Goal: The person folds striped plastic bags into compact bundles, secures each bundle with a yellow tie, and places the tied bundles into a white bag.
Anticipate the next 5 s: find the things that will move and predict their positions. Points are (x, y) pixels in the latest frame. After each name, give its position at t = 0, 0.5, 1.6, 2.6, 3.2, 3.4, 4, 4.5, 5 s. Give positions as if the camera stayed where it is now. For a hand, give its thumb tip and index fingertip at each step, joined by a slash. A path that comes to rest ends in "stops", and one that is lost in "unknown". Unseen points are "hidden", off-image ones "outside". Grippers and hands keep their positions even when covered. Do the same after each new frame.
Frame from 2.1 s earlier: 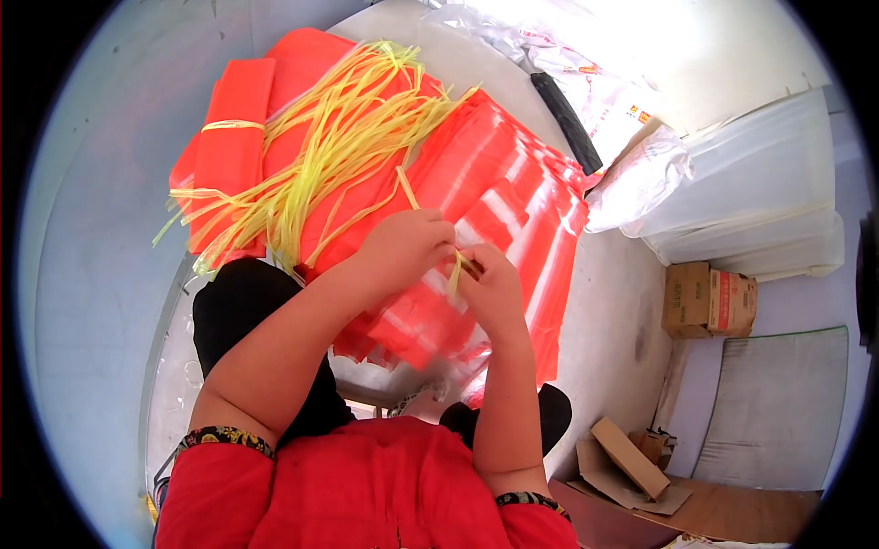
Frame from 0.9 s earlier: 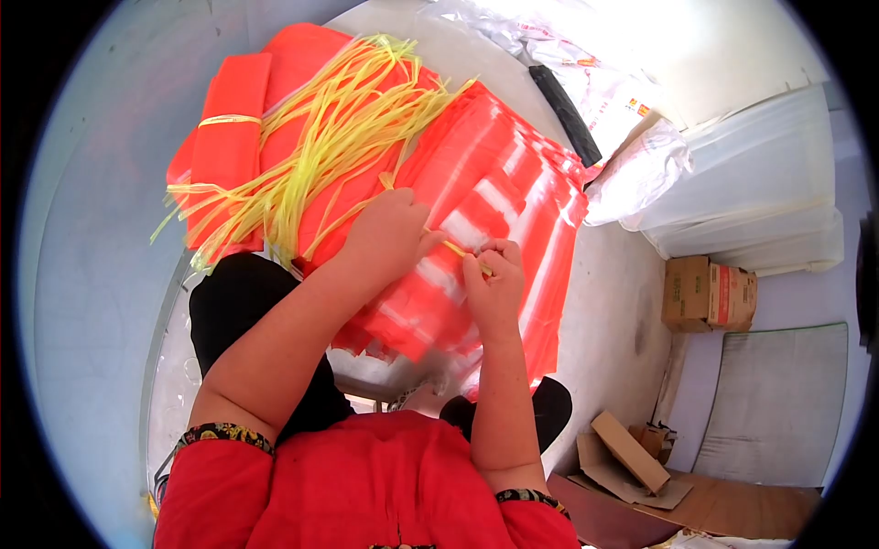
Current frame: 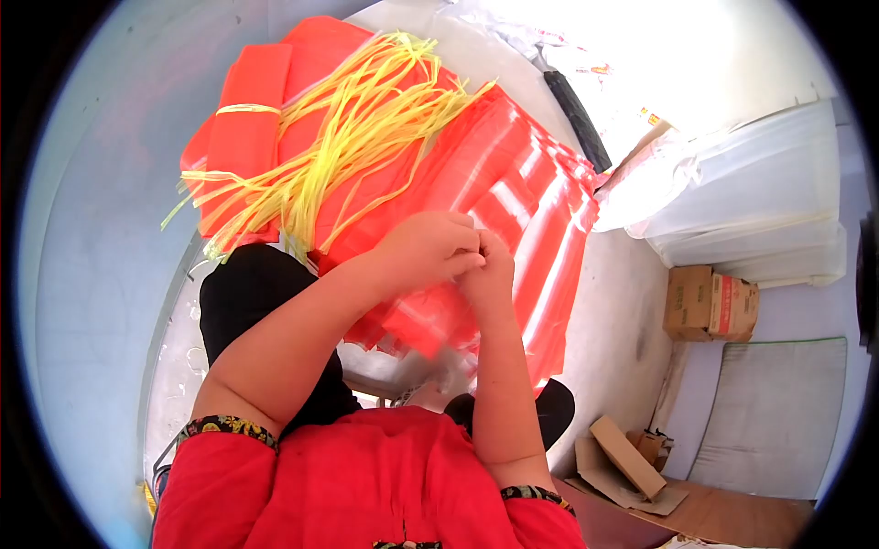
red and white striped bag bundle: (464, 261) (464, 261) (464, 261) (464, 261) (464, 261) (464, 261) (498, 287) (520, 291) (515, 284)
yellow tie strip: (470, 242) (479, 244) (467, 237) (464, 240) (463, 248) (464, 241) (509, 265) (534, 277) (528, 267)
left hand: (474, 257)/(468, 254) (459, 240)/(462, 235) (457, 235)/(449, 232) (449, 228)/(440, 224) (444, 256)/(444, 244) (460, 259)/(455, 250) (501, 291)/(501, 271) (498, 323)/(498, 297) (501, 322)/(499, 298)
right hand: (453, 245)/(458, 242) (466, 243)/(464, 242) (469, 245)/(474, 234) (469, 256)/(469, 252) (488, 274)/(512, 242) (515, 267)/(529, 243) (526, 284)/(554, 261) (550, 305)/(572, 283) (527, 293)/(545, 265)

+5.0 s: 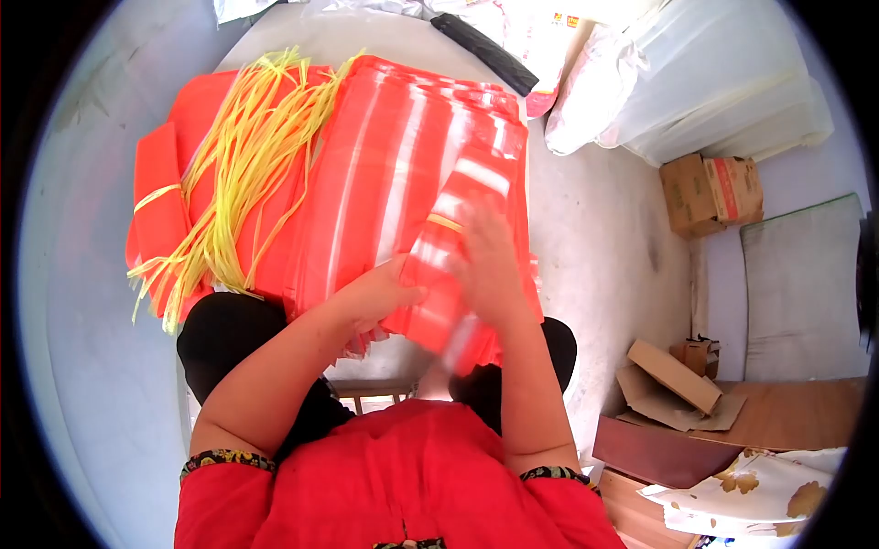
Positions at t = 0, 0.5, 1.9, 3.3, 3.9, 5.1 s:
red and white striped bag bundle: (449, 244) (458, 253) (527, 402) (528, 397) (519, 395) (527, 399)
yellow tie strip: (445, 222) (472, 237) (534, 405) (535, 397) (519, 394) (529, 399)
left hand: (431, 293)/(430, 266) (438, 297)/(436, 272) (497, 414)/(492, 413) (494, 423)/(493, 425) stops
right hand: (451, 251)/(460, 213) (486, 285)/(503, 247) (518, 415)/(524, 403) (504, 402)/(521, 387) (503, 393)/(527, 384) (497, 405)/(520, 401)

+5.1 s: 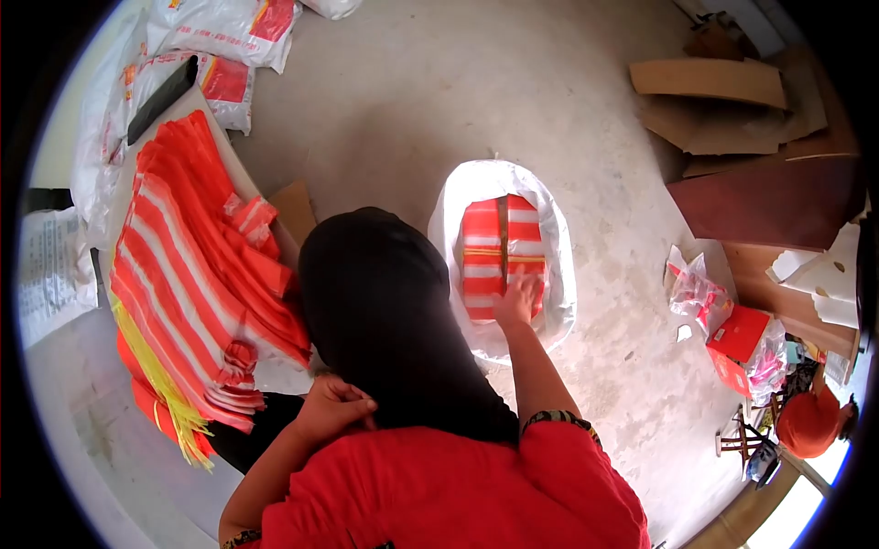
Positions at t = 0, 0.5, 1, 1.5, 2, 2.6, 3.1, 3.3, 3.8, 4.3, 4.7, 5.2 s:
left hand: (371, 402)/(374, 403) (371, 400)/(372, 402) (379, 399)/(383, 403) (331, 401)/(333, 389) (313, 450)/(305, 428) (334, 428)/(331, 393) (314, 422)/(312, 414) (314, 424)/(312, 421) (339, 420)/(340, 415) (193, 449)/(189, 442) (202, 450)/(202, 449) (196, 447)/(194, 449)
right hand: (497, 290)/(524, 263) (507, 266)/(518, 230) (487, 282)/(496, 251) (459, 213)/(481, 140) (370, 245)/(366, 186) (377, 233)/(371, 186) (371, 234)/(370, 200) (364, 234)/(366, 203) (345, 254)/(351, 226) (366, 196)/(377, 195) (341, 232)/(349, 226) (202, 279)/(200, 252)

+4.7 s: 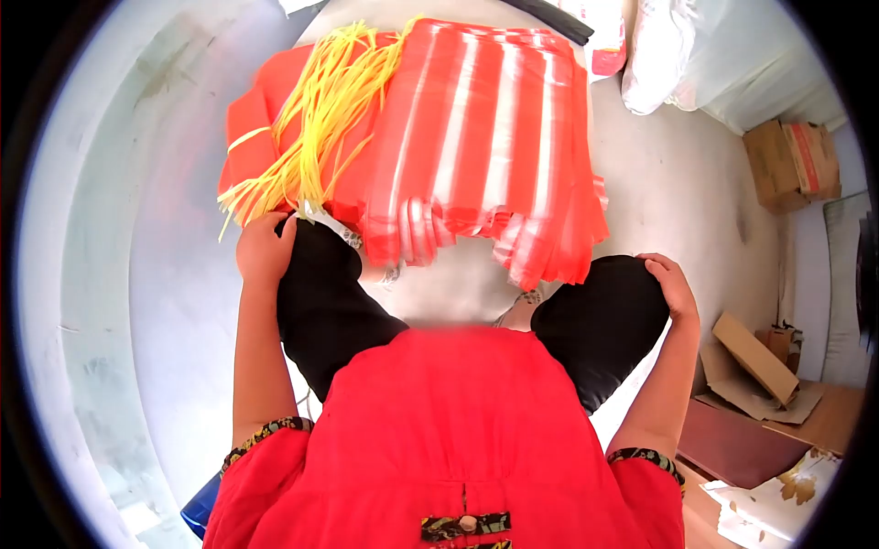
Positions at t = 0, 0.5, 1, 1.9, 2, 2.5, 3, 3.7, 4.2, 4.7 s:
red and white striped plastic bags: (474, 130) (474, 130) (474, 130) (474, 130) (474, 130) (474, 130) (481, 121) (475, 112) stops
left hand: (292, 219)/(283, 217) (295, 210)/(284, 208) (273, 217)/(265, 214) (302, 201)/(289, 191) (307, 199)/(292, 189) (301, 202)/(289, 195) (305, 209)/(300, 196) (363, 132)/(371, 129) (362, 139)/(370, 134) (353, 161)/(376, 162)
right hand: (647, 262)/(637, 259) (589, 180)/(592, 166) (480, 141)/(476, 104) (463, 115)/(466, 86) (462, 116)/(462, 88) (473, 220)/(464, 196) (482, 185)/(476, 176) (495, 157)/(480, 162) stops

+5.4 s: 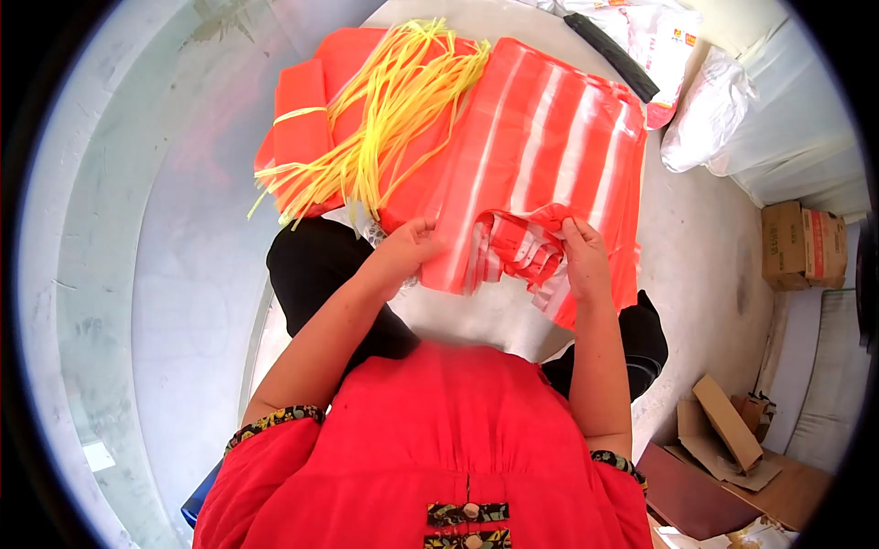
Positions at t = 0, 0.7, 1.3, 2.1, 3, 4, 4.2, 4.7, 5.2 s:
red and white striped plastic bags: (538, 154) (537, 162) (546, 145) (552, 146) (570, 152) (569, 156) (571, 151) (560, 141) (557, 142)
left hand: (448, 235)/(452, 230) (426, 255)/(414, 224) (437, 183)/(459, 194) (510, 226)/(525, 219) (515, 230)/(536, 216) (508, 238)/(536, 230) (504, 237)/(535, 230) (511, 245)/(536, 232) (505, 233)/(529, 225)
right hand: (568, 217)/(550, 213) (436, 291)/(433, 265) (462, 256)/(457, 233) (547, 224)/(550, 207) (578, 243)/(586, 224) (583, 317)/(613, 287) (594, 282)/(616, 245) (555, 205)/(551, 183) (539, 216)/(537, 191)

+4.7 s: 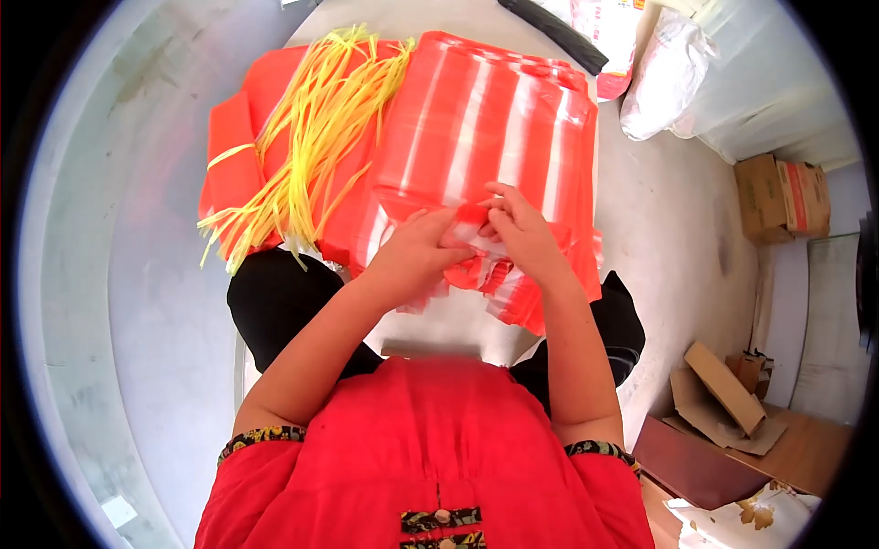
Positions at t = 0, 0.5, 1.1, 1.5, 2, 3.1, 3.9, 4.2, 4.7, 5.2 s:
red and white striped plastic bags: (488, 140) (485, 141) (490, 142) (492, 138) (498, 133) (487, 175) (493, 177) (499, 182) (491, 203) (490, 200)
left hand: (448, 262)/(472, 245) (441, 250)/(464, 238) (462, 229)/(461, 212) (440, 235)/(465, 218) (443, 225)/(466, 205) (416, 205)/(398, 199) (405, 236)/(428, 205) (399, 230)/(414, 209) (405, 192)/(395, 187) (447, 251)/(468, 203)
right hand: (491, 212)/(486, 186) (474, 227)/(470, 198) (489, 259)/(483, 235) (495, 252)/(491, 222) (502, 241)/(495, 217) (548, 224)/(555, 212) (552, 255)/(540, 225) (570, 260)/(560, 241) (572, 212)/(578, 207) (511, 258)/(512, 208)

